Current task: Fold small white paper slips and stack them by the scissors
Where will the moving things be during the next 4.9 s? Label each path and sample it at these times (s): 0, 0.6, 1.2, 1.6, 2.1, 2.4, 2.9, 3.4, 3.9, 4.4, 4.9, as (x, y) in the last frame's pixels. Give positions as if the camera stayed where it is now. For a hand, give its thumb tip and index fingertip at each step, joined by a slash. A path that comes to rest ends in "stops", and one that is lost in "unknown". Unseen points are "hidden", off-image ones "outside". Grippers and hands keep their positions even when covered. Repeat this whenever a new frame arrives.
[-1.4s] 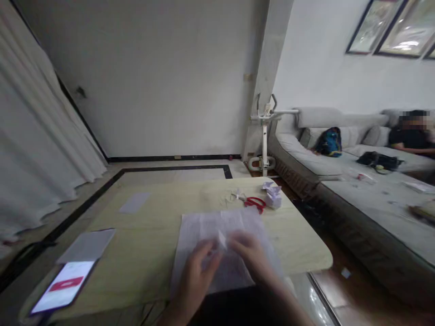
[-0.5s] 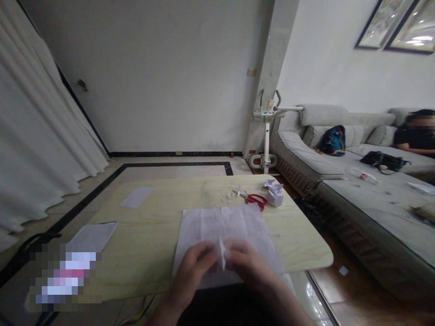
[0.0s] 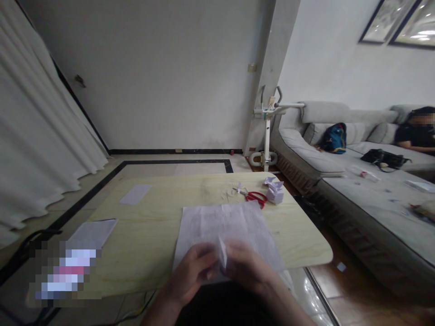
small folded white paper slip: (222, 253) (222, 249) (219, 245) (219, 243) (220, 244) (219, 248) stops
left hand: (220, 251)/(221, 257) (219, 249)/(219, 257) (220, 248)/(219, 258) (220, 248)/(219, 257) (214, 246)/(216, 249) (214, 252)/(215, 251) (214, 251)/(214, 258) (214, 248)/(213, 254) (210, 249)/(215, 247) (212, 251)/(216, 256) (210, 250)/(215, 247)

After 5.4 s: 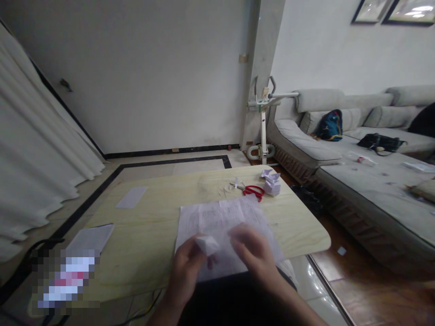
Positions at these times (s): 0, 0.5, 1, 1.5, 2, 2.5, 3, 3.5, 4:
small folded white paper slip: (207, 244) (216, 248) (214, 240) (222, 241) (224, 234) (232, 227) (279, 172) (274, 175) (270, 178)
left hand: (211, 242)/(213, 245) (221, 250)/(223, 256) (218, 239)/(219, 251) (217, 239)/(218, 236) (223, 234)/(223, 236) (221, 231)/(222, 229) (211, 231)/(215, 231) (213, 234)/(213, 235) (212, 234)/(213, 235)
right hand: (233, 241)/(229, 241) (227, 247)/(226, 248) (224, 250)/(225, 234) (229, 246)/(228, 239) (230, 239)/(227, 234) (234, 231)/(235, 234) (276, 176)/(278, 178) unknown

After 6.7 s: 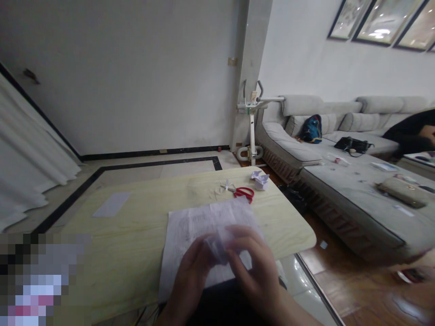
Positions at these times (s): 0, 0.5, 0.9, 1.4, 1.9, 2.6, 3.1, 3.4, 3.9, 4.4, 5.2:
small folded white paper slip: (221, 241) (220, 239) (218, 239) (236, 227) (222, 247) (218, 247) (219, 246) (218, 246) hidden hidden hidden
right hand: (232, 251)/(229, 253) (230, 248)/(226, 246) (224, 254)/(219, 252) (243, 240)/(242, 242) (231, 259)/(229, 263) (230, 262)/(222, 261) (230, 258)/(222, 255) (230, 258)/(219, 253) (228, 256)/(221, 255) (225, 259)/(215, 255) (225, 254)/(217, 247)

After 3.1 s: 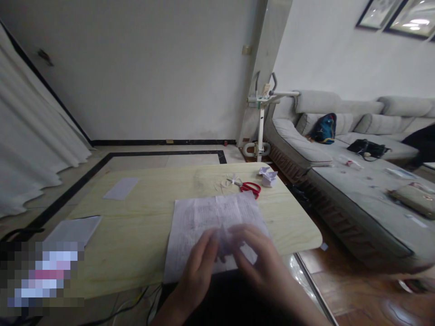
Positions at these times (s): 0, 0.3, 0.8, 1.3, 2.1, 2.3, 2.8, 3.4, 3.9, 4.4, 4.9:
left hand: (216, 238)/(224, 235) (216, 234)/(220, 231) (217, 234)/(219, 233) (217, 232)/(216, 229) (218, 242)/(219, 228) (218, 243)/(218, 228) (219, 245)/(220, 228) (218, 254)/(229, 235) (220, 253)/(229, 235) (220, 252)/(226, 235) (217, 245)/(223, 232)
right hand: (236, 250)/(229, 246) (236, 249)/(226, 243) (234, 247)/(227, 246) (231, 249)/(222, 245) (231, 245)/(225, 238) (230, 249)/(223, 240) (233, 251)/(227, 235) (235, 249)/(230, 242) (234, 252)/(228, 245) (235, 252)/(225, 243) (236, 252)/(226, 243)

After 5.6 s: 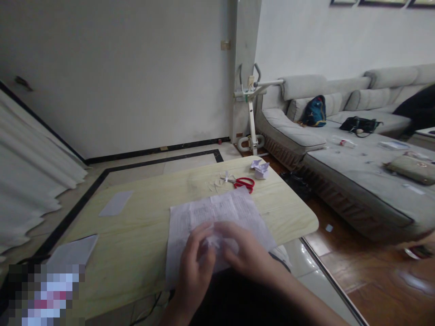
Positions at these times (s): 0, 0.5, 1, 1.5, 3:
stack of folded white paper pieces: (213, 244) (214, 247) (220, 254) (220, 256) (221, 265)
left hand: (210, 244)/(214, 233) (208, 244)/(215, 232) (214, 253)/(227, 245) (216, 256)/(227, 250) (216, 265)/(225, 262)
right hand: (227, 249)/(212, 232) (227, 250)/(213, 241) (235, 252)/(226, 254) (235, 257)/(221, 256) (227, 266)/(219, 265)

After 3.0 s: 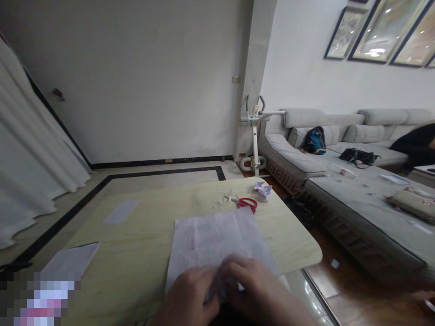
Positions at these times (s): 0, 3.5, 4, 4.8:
right hand: (229, 290)/(221, 288) (238, 287)/(230, 276) (236, 285)/(228, 276) (240, 275)/(232, 263)

